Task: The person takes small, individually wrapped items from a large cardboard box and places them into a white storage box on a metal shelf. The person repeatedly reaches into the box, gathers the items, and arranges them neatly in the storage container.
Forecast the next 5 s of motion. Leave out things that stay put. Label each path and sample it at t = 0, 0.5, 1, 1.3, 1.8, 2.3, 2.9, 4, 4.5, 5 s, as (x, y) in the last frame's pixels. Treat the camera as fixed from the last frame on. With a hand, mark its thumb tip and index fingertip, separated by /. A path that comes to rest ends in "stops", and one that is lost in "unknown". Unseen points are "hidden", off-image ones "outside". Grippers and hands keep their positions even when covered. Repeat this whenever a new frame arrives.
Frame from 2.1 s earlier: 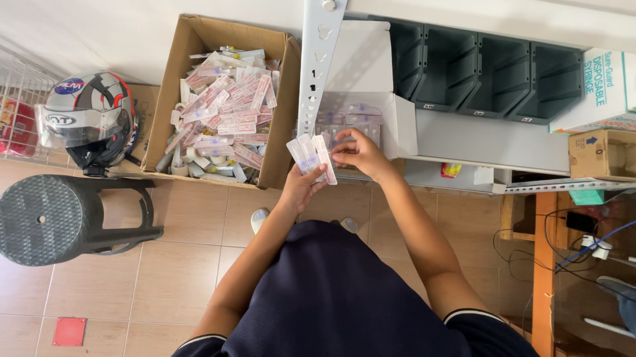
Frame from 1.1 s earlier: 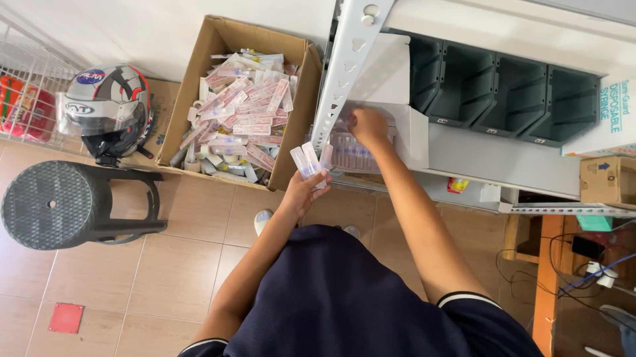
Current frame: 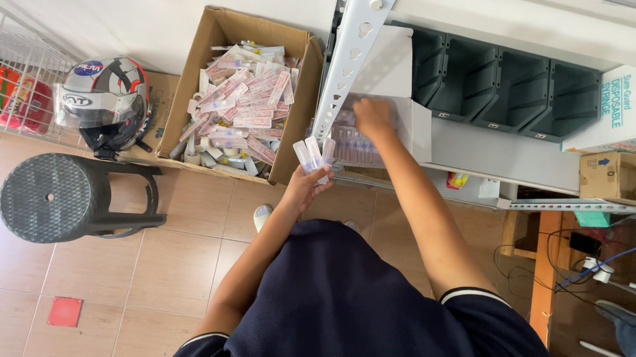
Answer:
wrapped needle packet: (328, 153) (327, 150) (336, 172) (360, 129) (344, 113) (343, 118) hidden hidden hidden hidden
wrapped needle packet: hidden hidden hidden (320, 151) (322, 153) (329, 159) (342, 171) (361, 119) (363, 113) (371, 105)
right hand: (363, 118)/(361, 115) (350, 126)/(353, 115) (349, 171)/(343, 161) (361, 140)/(362, 129) (347, 119)/(346, 111) (352, 123)/(348, 120) (345, 181)/(336, 163) (364, 123)/(362, 124) (366, 117)/(367, 118) (372, 108)/(374, 110)

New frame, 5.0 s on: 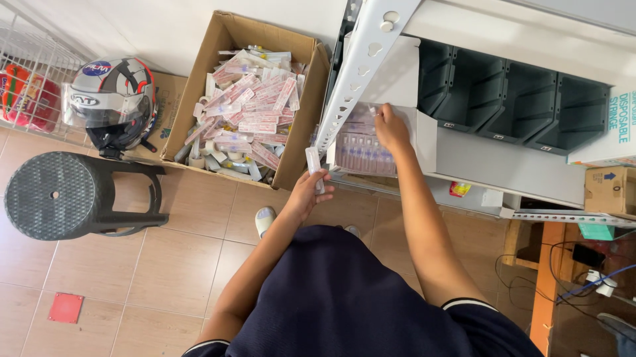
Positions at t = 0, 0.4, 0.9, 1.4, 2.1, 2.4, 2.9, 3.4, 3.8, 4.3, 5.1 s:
bunch of wrapped needle packets: (315, 167) (315, 167) (315, 167) (315, 167) (332, 168) (334, 176) (355, 139) (344, 147) (345, 146) hidden hidden
wrapped needle packet: (376, 112) (378, 112) (356, 130) (344, 144) hidden hidden hidden hidden hidden hidden hidden
left hand: (320, 171)/(326, 171) (321, 172)/(326, 171) (319, 170)/(326, 170) (318, 171)/(328, 170) (327, 170)/(338, 174) (331, 172)/(337, 184) (316, 162)/(340, 174) (312, 162)/(338, 176) (309, 163)/(335, 176) (261, 178)/(275, 182) (208, 181)/(218, 184)
right hand: (377, 116)/(378, 117) (380, 114)/(383, 116) (360, 137)/(363, 126) (341, 145)/(344, 140) (338, 148)/(340, 140) (346, 183)/(338, 167) (352, 141)/(360, 136) (347, 143)/(348, 144) (349, 140)/(351, 139) (273, 175)/(275, 169) (242, 160)/(251, 146)

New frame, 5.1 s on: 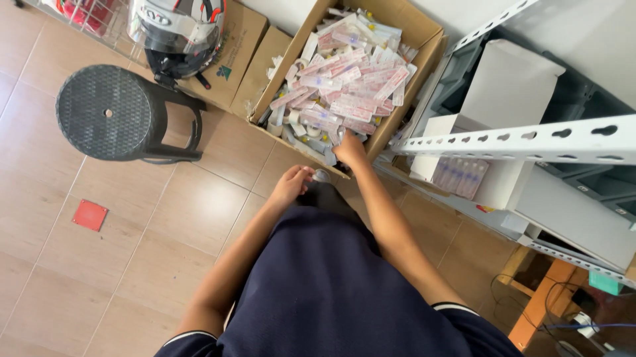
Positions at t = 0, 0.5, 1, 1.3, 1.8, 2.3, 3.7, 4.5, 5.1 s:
handful of wrapped needle packets: hidden hidden hidden hidden hidden hidden (318, 107) (308, 91) (281, 87)
wrapped needle packet: (340, 136) (361, 145) (335, 120) (329, 109) (318, 107) (330, 112) (349, 103) (339, 103) (348, 101)
left hand: (305, 167)/(313, 172) (460, 319)/(497, 308) (474, 222)/(495, 250) (359, 106)/(363, 116) (303, 93)/(295, 82) (307, 95)/(307, 76) (313, 120)/(307, 90) (323, 112)/(329, 103) (298, 104)/(295, 88)
right hand: (334, 148)/(344, 135) (352, 153)/(360, 140) (332, 129)/(337, 117) (326, 115)/(329, 100) (318, 118)/(329, 94) (330, 119)/(336, 105) (344, 110)/(355, 98) (325, 104)/(328, 101) (335, 104)/(344, 97)

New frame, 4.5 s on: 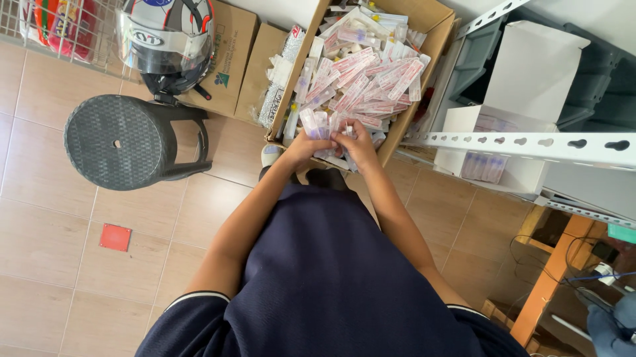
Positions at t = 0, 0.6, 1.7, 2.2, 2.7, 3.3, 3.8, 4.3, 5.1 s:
handful of wrapped needle packets: (315, 124) (284, 119) (318, 116) (365, 152) (452, 216) (465, 195) (471, 203) (476, 211) (476, 208)
wrapped needle packet: (348, 131) (356, 124) (357, 148) (413, 194) (495, 251) (497, 245) (520, 175) (498, 172) (490, 175)
wrapped needle packet: hidden hidden hidden (405, 176) (486, 228) (488, 209) (484, 208) (490, 216) (489, 216)
left hand: (334, 144)/(338, 132) (304, 135)/(299, 117) (332, 133)/(331, 113) (379, 160)/(374, 142) (461, 228)/(454, 204) (482, 206)/(466, 184) (484, 210)/(465, 191) (486, 218)/(470, 199) (485, 218)/(473, 197)
right hand: (334, 134)/(336, 130) (343, 129)/(351, 120) (340, 142)/(341, 133) (417, 175)/(406, 171) (509, 233)/(506, 225) (487, 246)/(493, 233) (520, 180)/(520, 175) (493, 179)/(498, 168) (500, 169)/(497, 166)

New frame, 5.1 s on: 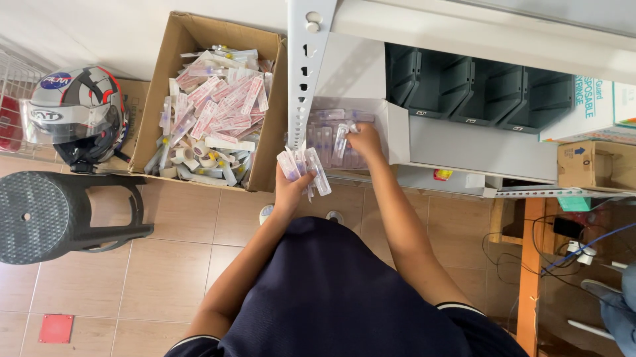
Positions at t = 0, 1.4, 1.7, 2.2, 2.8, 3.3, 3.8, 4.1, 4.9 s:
handful of wrapped needle packets: (302, 167) (308, 166) (311, 163) (308, 151) (317, 150) (320, 152) stops
wrapped needle packet: (318, 172) (323, 171) (326, 170) (353, 138) hidden hidden hidden hidden hidden
wrapped needle packet: hidden hidden hidden hidden (330, 147) (332, 151) (332, 154) (343, 155) (366, 131)
left hand: (313, 174)/(298, 156) (318, 172)/(304, 154) (322, 172)/(307, 152) (326, 162)/(311, 142) (330, 158)/(324, 145) (333, 156)/(334, 149) (330, 160)/(329, 152) (339, 160)/(338, 156) (338, 160)/(339, 154)
right hand: (345, 134)/(346, 133) (341, 147)/(346, 142) (338, 153)/(343, 154) (355, 139)/(359, 139) (348, 147)/(349, 145) (364, 143)/(369, 131) (360, 147)/(363, 143) (356, 142)/(355, 139) (363, 135)/(367, 130)

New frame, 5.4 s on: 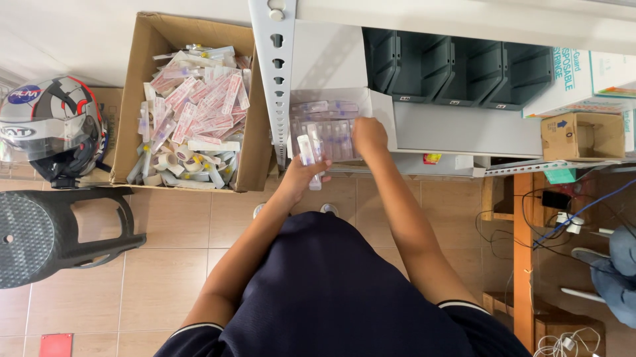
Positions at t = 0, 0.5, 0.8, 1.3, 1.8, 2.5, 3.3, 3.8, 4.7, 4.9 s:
handful of wrapped needle packets: (310, 151) (318, 148) (315, 148) (316, 152) (318, 152) (317, 146) (336, 152) (368, 125) hidden hidden
wrapped needle packet: (316, 143) (330, 141) (332, 140) (354, 137) (356, 141) hidden hidden hidden hidden hidden
wrapped needle packet: hidden (314, 148) (313, 147) (311, 148) (308, 148) (364, 131) hidden hidden hidden hidden
left hand: (327, 162)/(325, 155) (336, 163)/(331, 152) (336, 163)/(324, 154) (325, 161)/(326, 152) (334, 161)/(323, 148) (335, 152)/(325, 143) (347, 163)/(335, 153) (339, 163)/(327, 152) (318, 188)/(316, 188) (323, 194)/(322, 194)
right hand: (358, 129)/(356, 130) (337, 145)/(339, 141) (337, 145)/(343, 135) (363, 137)/(362, 133) (354, 136)/(358, 134) (359, 132)/(364, 119) (345, 151)/(348, 148) (373, 124)/(377, 122) (360, 120)/(349, 106) (356, 130)/(348, 117)

